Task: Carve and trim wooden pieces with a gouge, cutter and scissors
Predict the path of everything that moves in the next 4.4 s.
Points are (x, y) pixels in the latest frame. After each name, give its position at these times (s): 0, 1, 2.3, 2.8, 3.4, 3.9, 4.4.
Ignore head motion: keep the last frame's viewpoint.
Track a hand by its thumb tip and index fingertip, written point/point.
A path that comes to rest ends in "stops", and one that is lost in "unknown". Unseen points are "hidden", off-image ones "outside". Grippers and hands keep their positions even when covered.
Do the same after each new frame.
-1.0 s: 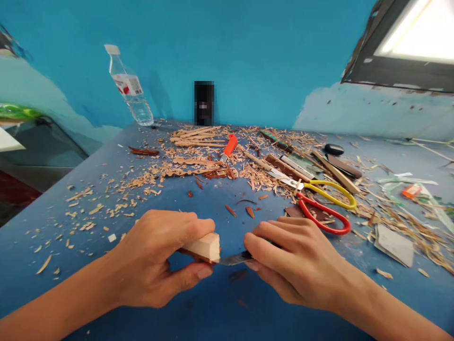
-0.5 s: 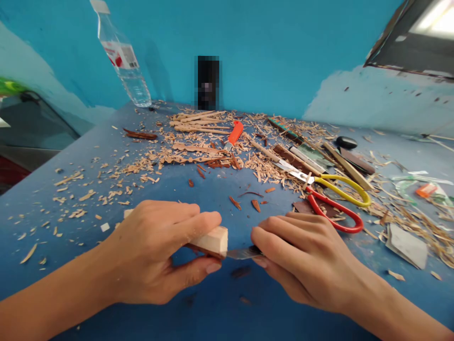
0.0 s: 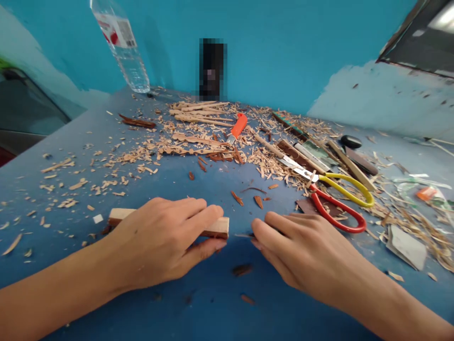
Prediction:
wooden block with reddish bark edge: (170, 224) hidden (211, 203) (174, 196) (196, 195) (190, 187) (191, 185)
green utility knife: (254, 239) (257, 221) (316, 93) (280, 185) (235, 200) (239, 207) (228, 201)
right hand: (259, 236)/(263, 245) (261, 226)/(270, 235) (300, 99)/(297, 114) (255, 185)/(253, 185) (200, 204)/(206, 207) (221, 212)/(224, 209) (214, 199)/(222, 196)

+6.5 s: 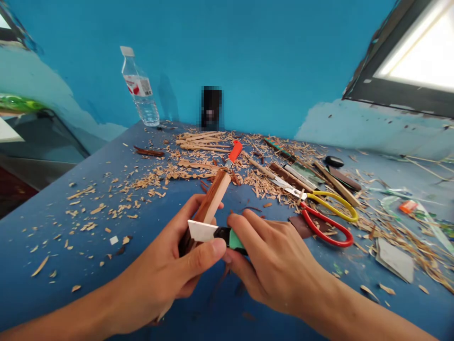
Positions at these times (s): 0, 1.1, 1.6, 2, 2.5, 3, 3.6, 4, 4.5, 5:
wooden block with reddish bark edge: (201, 224) (222, 155) (236, 138) (246, 140) (258, 112) (246, 106) (229, 147) (207, 200) (212, 165) (204, 149)
green utility knife: (240, 242) (246, 143) (253, 133) (269, 129) (285, 121) (270, 125) (259, 114) (250, 172) (247, 169) (251, 146)
left hand: (233, 235)/(214, 204) (247, 134)/(243, 137) (253, 124)/(244, 124) (264, 138)/(255, 136) (289, 110)/(283, 92) (277, 100)/(263, 109) (252, 130)/(244, 132) (247, 173)/(227, 161) (242, 160)/(229, 146) (227, 138)/(223, 143)
right hand: (224, 247)/(230, 237) (244, 147)/(251, 140) (251, 140)/(259, 134) (261, 135)/(269, 131) (279, 119)/(278, 119) (270, 121)/(270, 125) (252, 121)/(259, 116) (247, 175)/(244, 169) (243, 171)/(242, 166) (230, 139)/(239, 138)

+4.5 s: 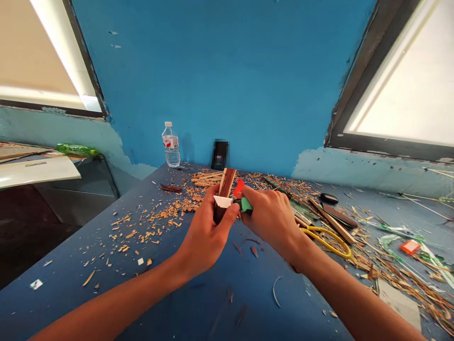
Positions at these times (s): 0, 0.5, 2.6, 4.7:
wooden block with reddish bark edge: (222, 204) (216, 190) (193, 231) (199, 222)
green utility knife: (248, 206) (251, 187) (279, 270) (279, 270)
scissors with red and yellow handles: (314, 238) (314, 238) (300, 233) (327, 210)
left hand: (239, 202)/(233, 192) (232, 184)/(230, 186) (188, 237)/(193, 220) (184, 240)/(199, 245)
right hand: (244, 207)/(243, 203) (235, 182)/(242, 181) (297, 228)/(296, 228) (319, 220)/(339, 201)

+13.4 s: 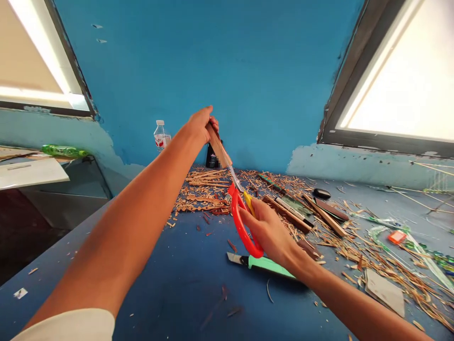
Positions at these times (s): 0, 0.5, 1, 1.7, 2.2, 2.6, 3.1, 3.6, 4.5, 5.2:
wooden block with reddish bark edge: (218, 145) (185, 160) (208, 211) (219, 262) (214, 251) (214, 249) (213, 251) (213, 239) (226, 255) (189, 197)
scissors with red and yellow handles: (238, 196) (271, 219) (270, 219) (268, 219) (268, 219) (268, 219) (268, 219) (268, 219) (268, 219) (271, 226)
left hand: (209, 100)/(213, 108) (185, 114)/(188, 121) unknown
right hand: (232, 214)/(247, 226) (271, 224)/(284, 229) (221, 240)/(211, 229) (228, 272)/(229, 278) (219, 256)/(228, 257) (217, 254)/(219, 251) (219, 252)/(219, 244) (261, 275)/(266, 265) (243, 324)/(240, 306) (273, 234)/(284, 234)

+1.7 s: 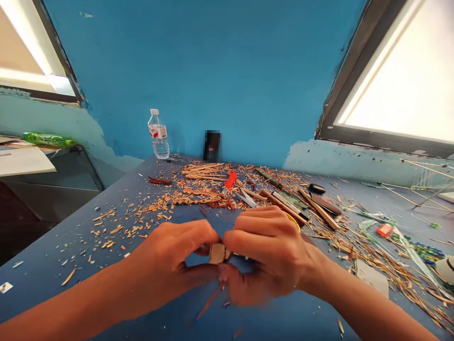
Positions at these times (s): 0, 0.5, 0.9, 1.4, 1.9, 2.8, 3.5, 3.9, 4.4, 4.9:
wooden block with reddish bark edge: (219, 253) (213, 242) (214, 240) (212, 242) (212, 230) (225, 246) (187, 188) (153, 179) hidden hidden
scissors with red and yellow handles: (273, 211) (273, 211) (273, 211) (273, 211) (273, 211) (273, 211) (268, 218) (266, 218) (271, 209) (277, 198)
left hand: (227, 271)/(216, 264) (221, 249)/(212, 249) (224, 245)/(211, 249) (224, 245)/(211, 247) (224, 232)/(220, 227) unknown
right hand: (228, 263)/(229, 269) (219, 247)/(228, 247) (217, 245)/(219, 242) (219, 243)/(219, 235) (258, 265)/(264, 255) (242, 312)/(239, 295) (270, 226)/(281, 226) (272, 227)/(280, 223) unknown

